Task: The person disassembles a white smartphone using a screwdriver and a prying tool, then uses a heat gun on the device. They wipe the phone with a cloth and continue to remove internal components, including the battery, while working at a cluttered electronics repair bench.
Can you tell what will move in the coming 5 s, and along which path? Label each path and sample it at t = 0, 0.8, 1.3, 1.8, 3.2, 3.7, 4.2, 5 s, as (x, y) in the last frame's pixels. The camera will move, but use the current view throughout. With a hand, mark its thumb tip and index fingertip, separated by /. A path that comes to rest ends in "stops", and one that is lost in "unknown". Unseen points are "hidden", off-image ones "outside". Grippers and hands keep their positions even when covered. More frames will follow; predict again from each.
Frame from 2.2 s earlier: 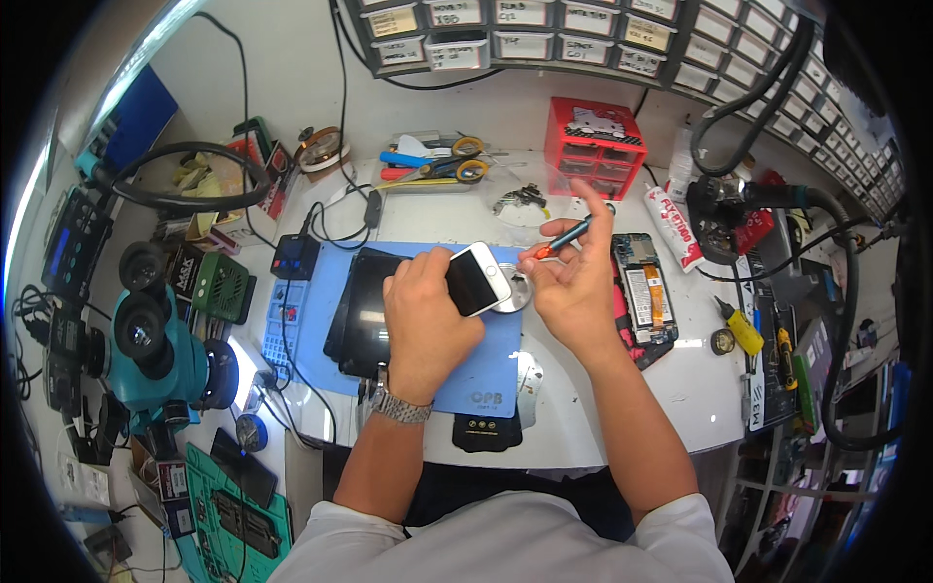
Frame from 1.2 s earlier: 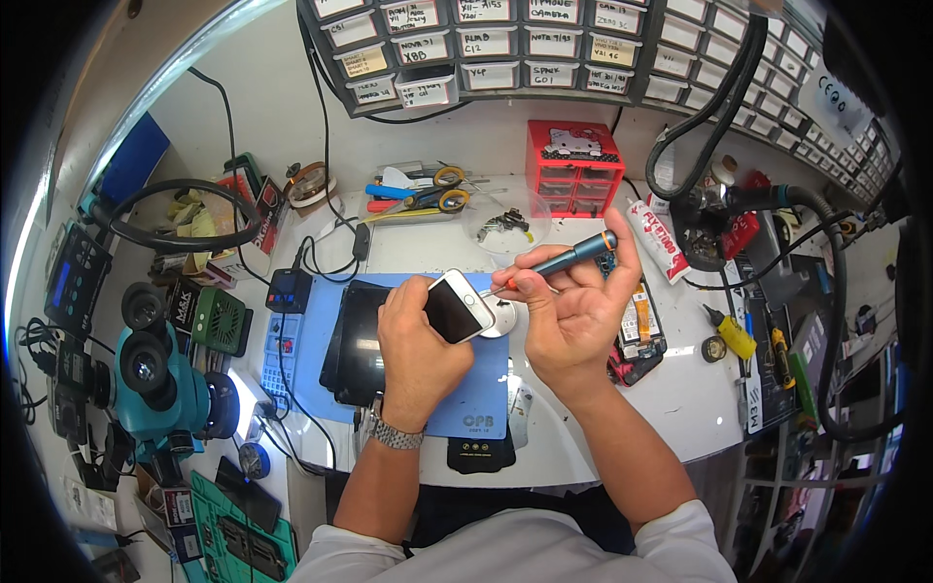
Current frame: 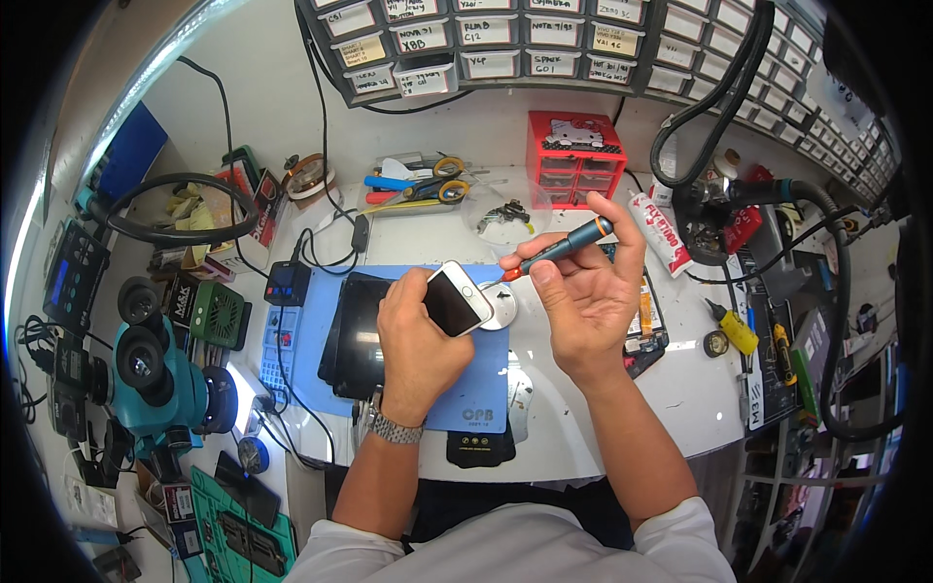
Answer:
white smartphone: (448, 303) (449, 305) (450, 305) (453, 305) (434, 360) (457, 396) (459, 399) (428, 393)
teal and orange precision screwdriver: (554, 251) (555, 251) (543, 249) (549, 248) (546, 335) (540, 368) stops
left hand: (451, 313)/(438, 289) (451, 315)/(442, 292) (451, 319)/(437, 296) (463, 321)/(446, 297) (494, 358)/(446, 338) (506, 382)/(454, 362) (507, 381)/(456, 370) (480, 381)/(428, 370)
right hand: (533, 266)/(585, 194) (525, 256)/(587, 190) (496, 280)/(587, 184) (492, 284)/(591, 187) (550, 372)/(552, 347) (502, 412)/(500, 402) (504, 413)/(502, 401) (550, 398)/(544, 386)

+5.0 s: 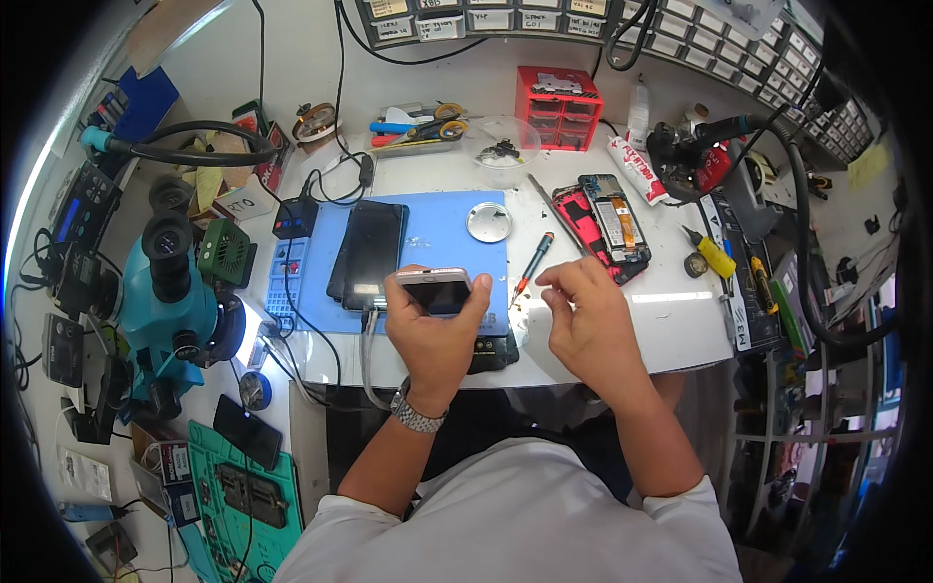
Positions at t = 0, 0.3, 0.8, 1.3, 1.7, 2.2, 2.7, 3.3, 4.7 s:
white smartphone: (436, 293) (424, 304) (420, 314) (481, 292) (499, 294) (505, 293) (505, 297) (501, 296) (484, 298)
thin flat metal prying tool: (522, 322) (522, 322) (554, 355) (605, 282) (616, 268) (600, 271) (551, 350) (552, 336) (555, 298)
left hand: (484, 280)/(436, 271) (476, 294)/(427, 281) (474, 309)/(426, 294) (525, 292)/(484, 265) (530, 298)/(496, 269) (534, 298)/(503, 268) (534, 298)/(499, 267) (530, 299)/(495, 270) (520, 312)/(508, 292)
right hand: (548, 295)/(542, 283) (539, 351)/(536, 333) (564, 388)/(567, 365) (590, 291)/(610, 270) (582, 272)/(584, 247) (558, 291)/(565, 274) (541, 328)/(544, 294) (547, 322)/(544, 286) (529, 303)/(522, 285)

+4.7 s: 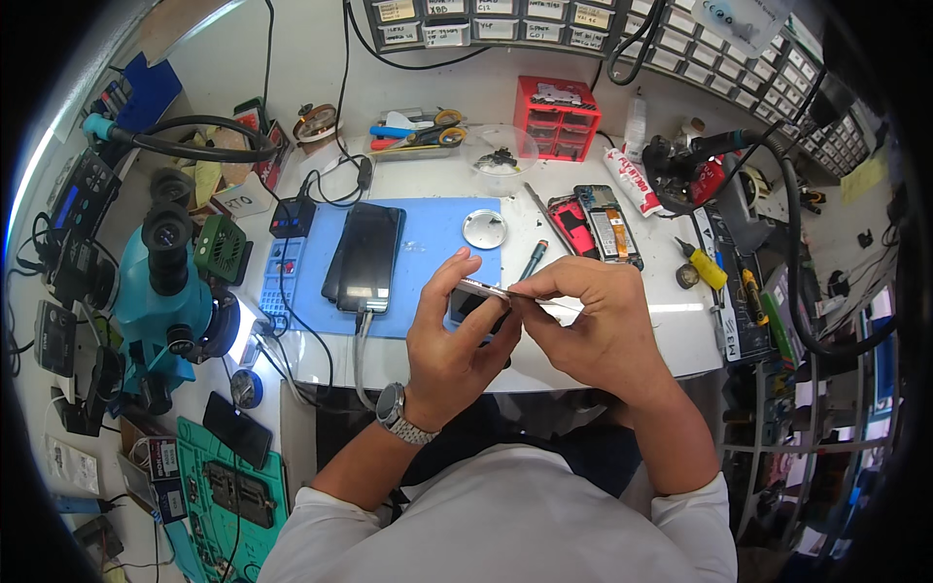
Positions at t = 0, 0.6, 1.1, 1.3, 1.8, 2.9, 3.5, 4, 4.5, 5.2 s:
white smartphone: (478, 303) (476, 307) (478, 309) (477, 309) (476, 311) (485, 307) (495, 294) (482, 300) (492, 298) (492, 301)
thin flat metal prying tool: (548, 305) (542, 310) (546, 284) (549, 281) (548, 275) (569, 253) (592, 258) (570, 281) (577, 302) (540, 349)
left hand: (513, 318)/(502, 297) (512, 319)/(501, 296) (514, 312)/(504, 290) (513, 315)/(504, 292) (512, 316)/(499, 296) (503, 311)/(488, 277) (511, 304)/(491, 245) (498, 298)/(480, 259) (510, 293)/(495, 241) (506, 296)/(497, 246)
right hand: (523, 309)/(516, 291) (522, 311)/(517, 297) (524, 308)/(522, 288) (523, 311)/(525, 288) (522, 305)/(521, 286) (526, 285)/(528, 273) (553, 274)/(558, 254) (532, 288)/(537, 270) (544, 292)/(542, 277) (535, 321)/(536, 293)

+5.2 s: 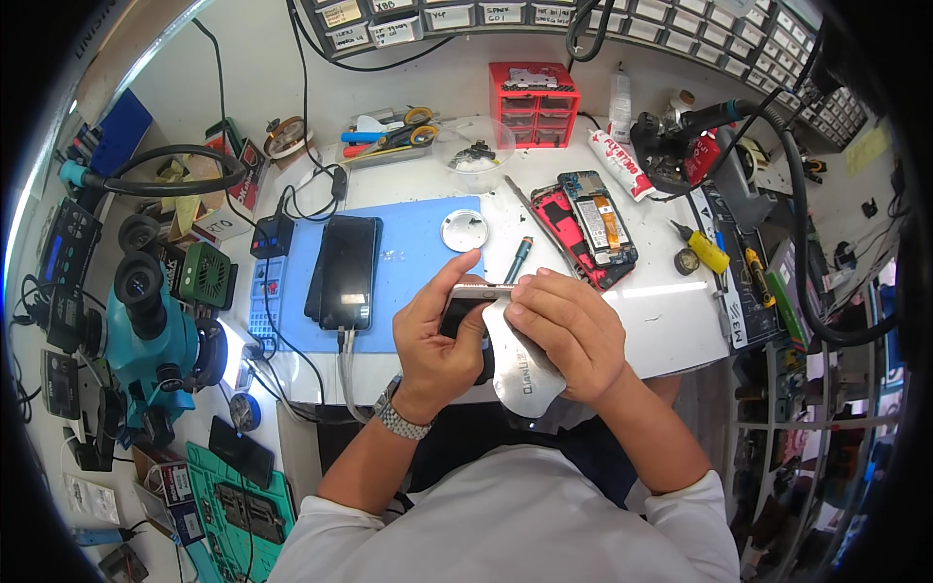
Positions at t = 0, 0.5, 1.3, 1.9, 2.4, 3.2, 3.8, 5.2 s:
thin flat metal prying tool: (523, 361) (528, 359) (522, 367) (543, 324) (556, 291) (540, 270) (524, 268) (515, 254)
left hand: (488, 303)/(473, 252) (489, 302)/(470, 253) (491, 308)/(471, 258) (498, 306)/(471, 253) (500, 309)/(474, 253) (518, 320)/(498, 297) (504, 317)/(481, 291) (485, 321)/(479, 303)
right hand: (517, 331)/(515, 303) (516, 339)/(515, 302) (520, 342)/(514, 309) (534, 326)/(520, 296) (534, 303)/(525, 285) (526, 305)/(515, 280) (503, 302)/(503, 286) (490, 297)/(483, 290)

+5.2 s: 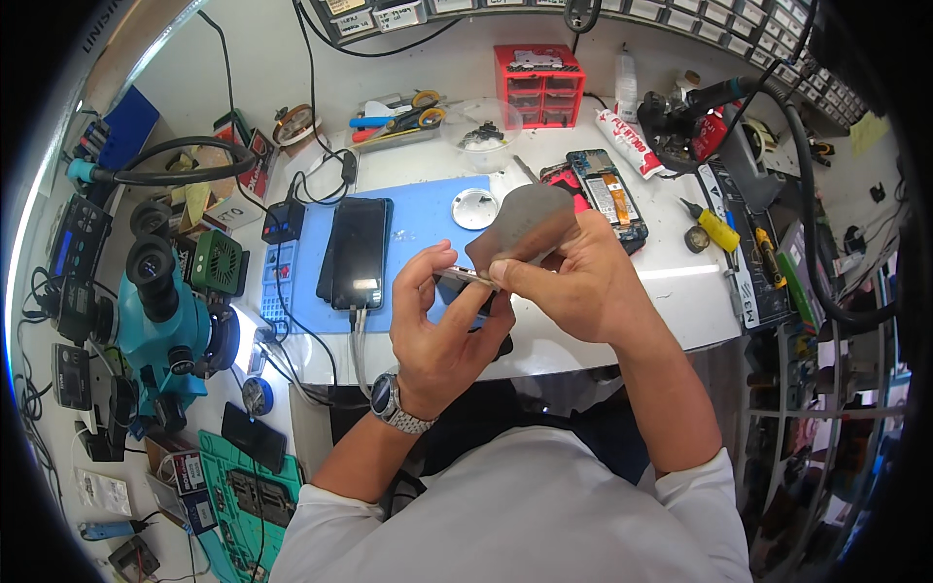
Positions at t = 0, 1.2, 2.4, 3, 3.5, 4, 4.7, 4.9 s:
thin flat metal prying tool: (523, 227) (524, 237) (529, 232) (533, 236) (529, 232) (562, 284) (558, 273) (554, 275)
left hand: (496, 296)/(489, 277) (494, 297)/(480, 284) (490, 302)/(486, 284) (491, 305)/(493, 285) (495, 305)/(495, 279) (505, 303)/(500, 278) (483, 295)/(469, 281) (482, 293)/(469, 280)
right hand: (499, 270)/(492, 264) (497, 270)/(493, 264) (498, 272)/(489, 270) (502, 272)/(490, 275) (503, 272)/(493, 274) (513, 283)/(517, 261) (560, 285)/(596, 233) (693, 222)/(706, 213)

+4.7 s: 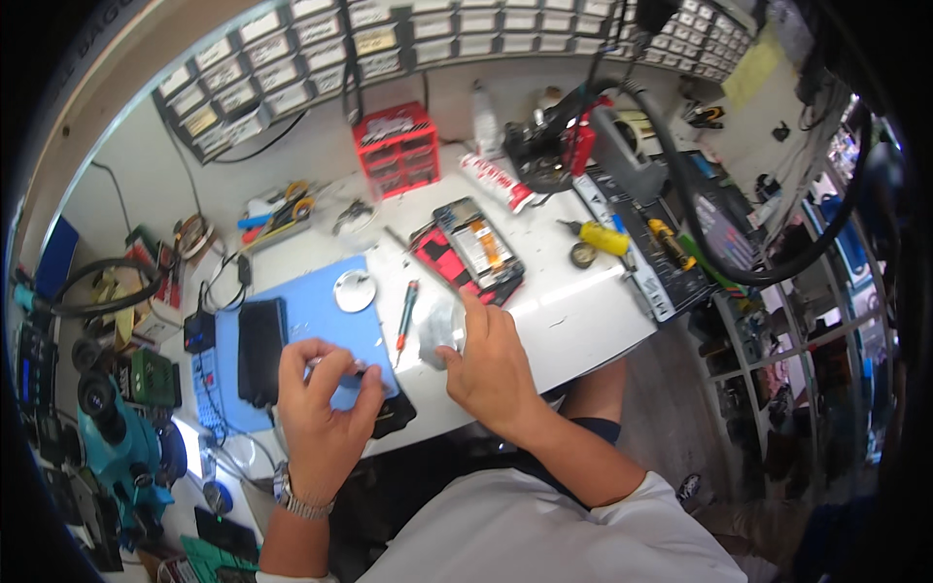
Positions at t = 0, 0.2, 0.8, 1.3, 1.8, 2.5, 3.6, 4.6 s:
white smartphone: (341, 379) (343, 376) (342, 380) (355, 369) (360, 378) stops
black and teal heat gun: (564, 111) (564, 111) (594, 91) (691, 287) (524, 448) (517, 459) (510, 449) (505, 451)
left hand: (371, 372)/(353, 364) (370, 371)/(352, 363) (365, 374)/(346, 367) (389, 370)/(367, 350) (348, 387)/(356, 350) (338, 383)/(354, 355) stops
right hand: (449, 342)/(468, 286) (565, 246)/(581, 232) (570, 92)/(582, 93) (698, 285)/(717, 284) (506, 464)/(540, 436) (505, 492)/(547, 462) (484, 478)/(520, 454) (490, 485)/(526, 466)

